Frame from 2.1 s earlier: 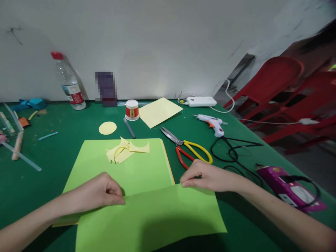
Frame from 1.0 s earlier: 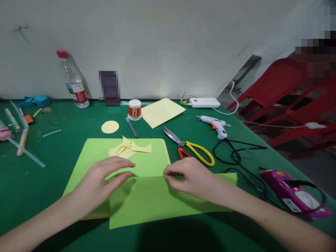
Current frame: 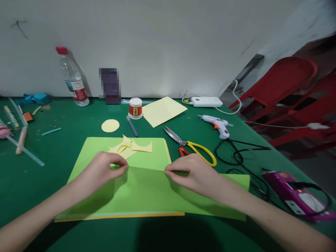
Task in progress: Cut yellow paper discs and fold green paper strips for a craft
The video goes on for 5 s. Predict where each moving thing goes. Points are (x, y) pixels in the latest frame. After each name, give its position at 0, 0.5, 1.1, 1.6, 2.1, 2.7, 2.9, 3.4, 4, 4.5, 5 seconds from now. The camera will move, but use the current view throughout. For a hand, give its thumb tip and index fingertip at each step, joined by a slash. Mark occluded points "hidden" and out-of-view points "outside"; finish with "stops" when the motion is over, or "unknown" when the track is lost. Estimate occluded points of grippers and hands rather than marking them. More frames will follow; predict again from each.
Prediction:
light green paper sheet: (176, 192) (169, 185) (167, 184) (143, 176) (132, 180) (122, 180) (116, 179) (122, 170) (148, 178) (164, 180) (170, 176)
left hand: (126, 168)/(128, 171) (137, 167)/(137, 166) (139, 169)/(138, 176) (108, 165)/(111, 169) (141, 162)/(138, 169) (128, 162)/(127, 168) (124, 160)/(122, 165) (118, 157)/(114, 162) (139, 161)/(143, 163) (133, 161)/(136, 166) unknown
right hand: (168, 172)/(165, 182) (169, 165)/(166, 171) (143, 165)/(139, 170) (175, 152)/(173, 157) (156, 160)/(152, 164) (177, 150)/(176, 154) (181, 140)/(180, 144) (163, 147)/(163, 150) (151, 162)/(147, 165) (158, 163)/(156, 171) (174, 162)/(170, 166)

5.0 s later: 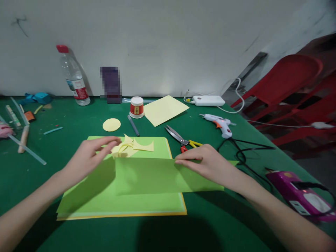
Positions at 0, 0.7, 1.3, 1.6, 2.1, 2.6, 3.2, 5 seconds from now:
light green paper sheet: (172, 176) (166, 176) (134, 175) (148, 168) (149, 178) (174, 175) (173, 159) (160, 178)
right hand: (176, 161)/(173, 165) (153, 161)/(148, 167) (194, 144)/(192, 150) (172, 152)/(166, 144) (150, 165)/(149, 168) (183, 161)/(177, 165) (178, 135)/(177, 138) (184, 129)/(159, 134)

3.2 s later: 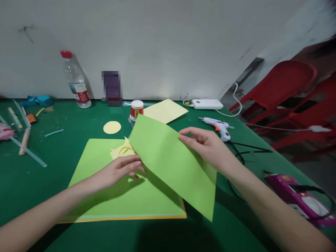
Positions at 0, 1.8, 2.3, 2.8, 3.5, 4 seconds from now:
light green paper sheet: (173, 161) (160, 179) (140, 155) (131, 146) (123, 152) (122, 152)
left hand: (141, 163)/(148, 166) (112, 132)/(112, 128) (123, 115)/(123, 116) (143, 111)/(146, 108) (160, 160)/(160, 143) (163, 178)/(162, 149)
right hand: (178, 138)/(177, 141) (183, 133)/(159, 137) (190, 121)/(161, 140) (163, 153)/(155, 144) (160, 167)/(150, 159) (166, 176)/(147, 178)

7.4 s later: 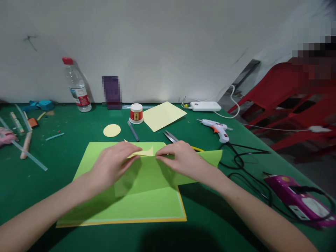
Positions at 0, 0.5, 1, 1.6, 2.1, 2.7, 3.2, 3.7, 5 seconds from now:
light green paper sheet: (165, 173) (170, 172) (171, 161) (173, 164) (162, 160) (157, 163) (129, 160) (133, 163) (121, 160)
left hand: (135, 155)/(138, 151) (141, 157)/(143, 159) (129, 143)/(130, 142) (140, 153)/(141, 156) (134, 163)/(135, 157) (126, 162)/(131, 163) (102, 150)/(101, 150) (102, 158)/(103, 160) (105, 154)/(107, 156)
right hand: (159, 157)/(154, 161) (155, 158)/(153, 164) (160, 153)/(157, 157) (161, 155)/(157, 161) (163, 151)/(158, 155) (153, 149)/(149, 153) (180, 140)/(178, 141) (136, 151)/(130, 153) (193, 122)/(189, 122)

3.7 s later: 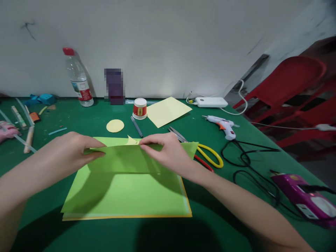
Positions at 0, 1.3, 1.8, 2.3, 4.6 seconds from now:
light green paper sheet: (139, 159) (128, 155) (136, 157) (137, 159) (134, 155)
left hand: (107, 153)/(108, 155) (112, 149)/(112, 151) (119, 154)/(119, 160) unknown
right hand: (143, 146)/(136, 149) (202, 117)/(197, 118) (129, 152)/(125, 155) (140, 148)/(139, 153) (142, 156)/(138, 154)

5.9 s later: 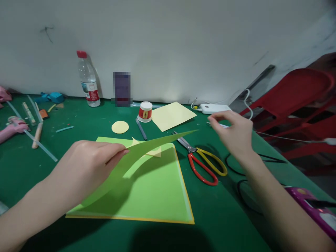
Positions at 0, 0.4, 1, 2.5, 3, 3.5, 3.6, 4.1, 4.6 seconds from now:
light green paper sheet: hidden (141, 153) (143, 169) (147, 169) (175, 157) (162, 169) (158, 172) (149, 169) (170, 151)
right hand: (209, 119)/(207, 122) (162, 149)/(159, 156) (151, 160)/(154, 169) (153, 163)/(158, 175) (177, 146)/(179, 156) unknown

